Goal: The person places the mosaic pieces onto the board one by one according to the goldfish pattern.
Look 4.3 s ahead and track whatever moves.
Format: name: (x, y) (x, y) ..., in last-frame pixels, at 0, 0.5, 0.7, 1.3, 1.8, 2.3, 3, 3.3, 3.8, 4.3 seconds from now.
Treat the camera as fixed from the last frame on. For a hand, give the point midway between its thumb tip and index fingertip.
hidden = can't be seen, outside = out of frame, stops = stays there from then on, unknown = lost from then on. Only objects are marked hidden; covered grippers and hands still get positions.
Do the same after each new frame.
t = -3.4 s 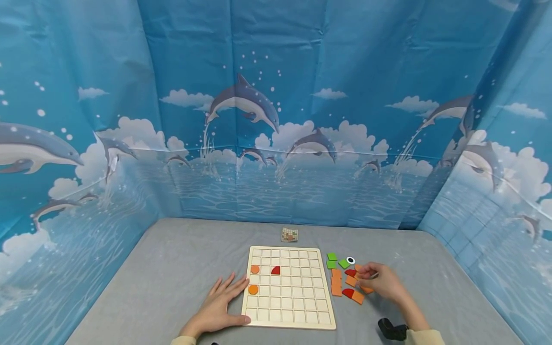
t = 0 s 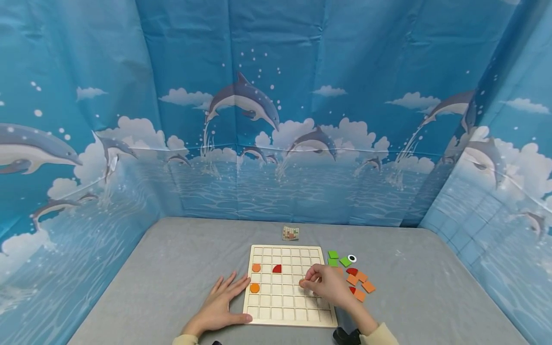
orange round mosaic piece: (303, 283) (279, 292) (274, 296) (266, 300) stops
right hand: (311, 283) (288, 291) (283, 293) (274, 297) (273, 298) (273, 298) (273, 300) (278, 296) (300, 284) (329, 281)

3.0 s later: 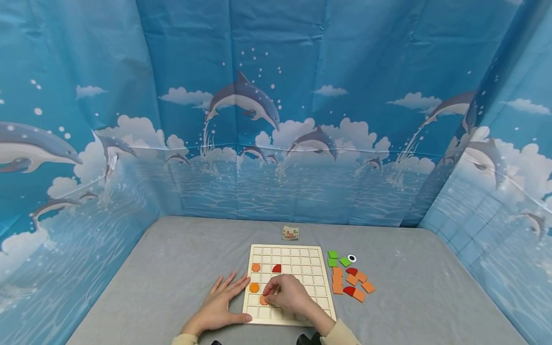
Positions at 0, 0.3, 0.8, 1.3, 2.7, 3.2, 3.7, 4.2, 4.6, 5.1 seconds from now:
orange square mosaic piece: (338, 288) (338, 288) (338, 288) hidden (338, 287) (337, 288) (334, 285) (312, 282) (292, 279) (279, 279)
right hand: (273, 299) (278, 296) (300, 284) (329, 281) (344, 290) (344, 290) (341, 285) (320, 282) (301, 278) (289, 277)

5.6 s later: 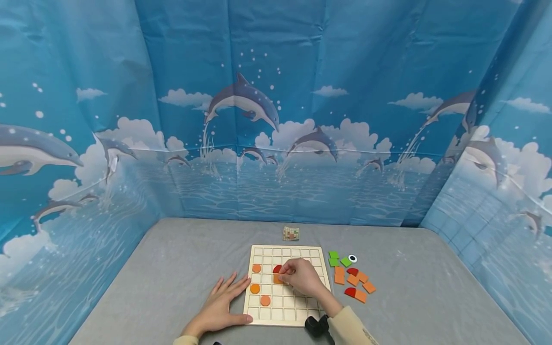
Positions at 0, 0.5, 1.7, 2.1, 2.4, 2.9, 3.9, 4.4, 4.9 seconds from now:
right hand: (288, 277) (288, 277) (287, 277) (288, 277) (288, 278) (290, 278) (321, 260) (342, 256) (356, 258)

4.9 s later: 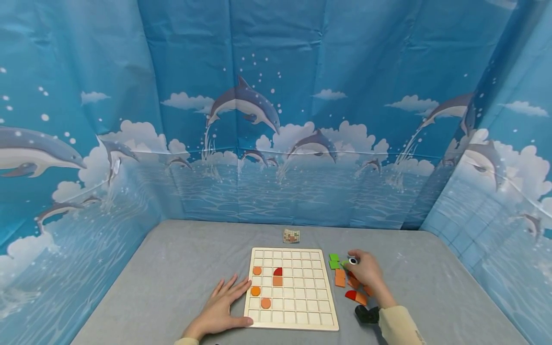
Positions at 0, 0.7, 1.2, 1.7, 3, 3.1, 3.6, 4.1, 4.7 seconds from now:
black and white eye piece: (353, 261) (354, 262) (356, 263) (357, 263) (357, 263) (357, 263) (359, 265) (348, 262) (323, 266)
right hand: (357, 260) (361, 263) (365, 265) (366, 266) (366, 266) (366, 266) (369, 266) (358, 265) (332, 268)

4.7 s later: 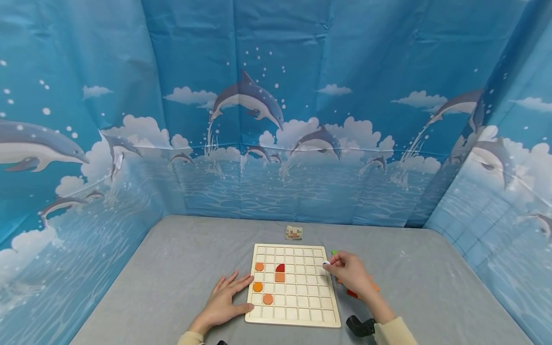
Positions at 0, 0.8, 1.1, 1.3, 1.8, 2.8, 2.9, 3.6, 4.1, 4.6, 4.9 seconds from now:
black and white eye piece: (326, 265) (298, 279) (288, 284) (284, 285) (281, 288) stops
right hand: (335, 266) (308, 276) (299, 281) (294, 284) (291, 287) (289, 287) (289, 287) (291, 287) (295, 287) (313, 280) (332, 275)

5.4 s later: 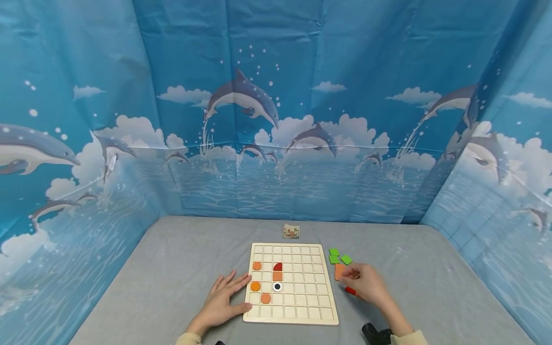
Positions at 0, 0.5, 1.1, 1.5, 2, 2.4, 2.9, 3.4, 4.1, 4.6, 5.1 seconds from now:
red quarter-circle mosaic piece: (350, 290) (349, 290) (350, 288) (350, 288) (350, 287) (346, 288) (342, 282) (322, 279) (291, 285) (280, 293) (278, 297)
right hand: (350, 279) (356, 286) (359, 290) (360, 291) (359, 290) (357, 290) (354, 286) (329, 281) (297, 286) (289, 293) (287, 295)

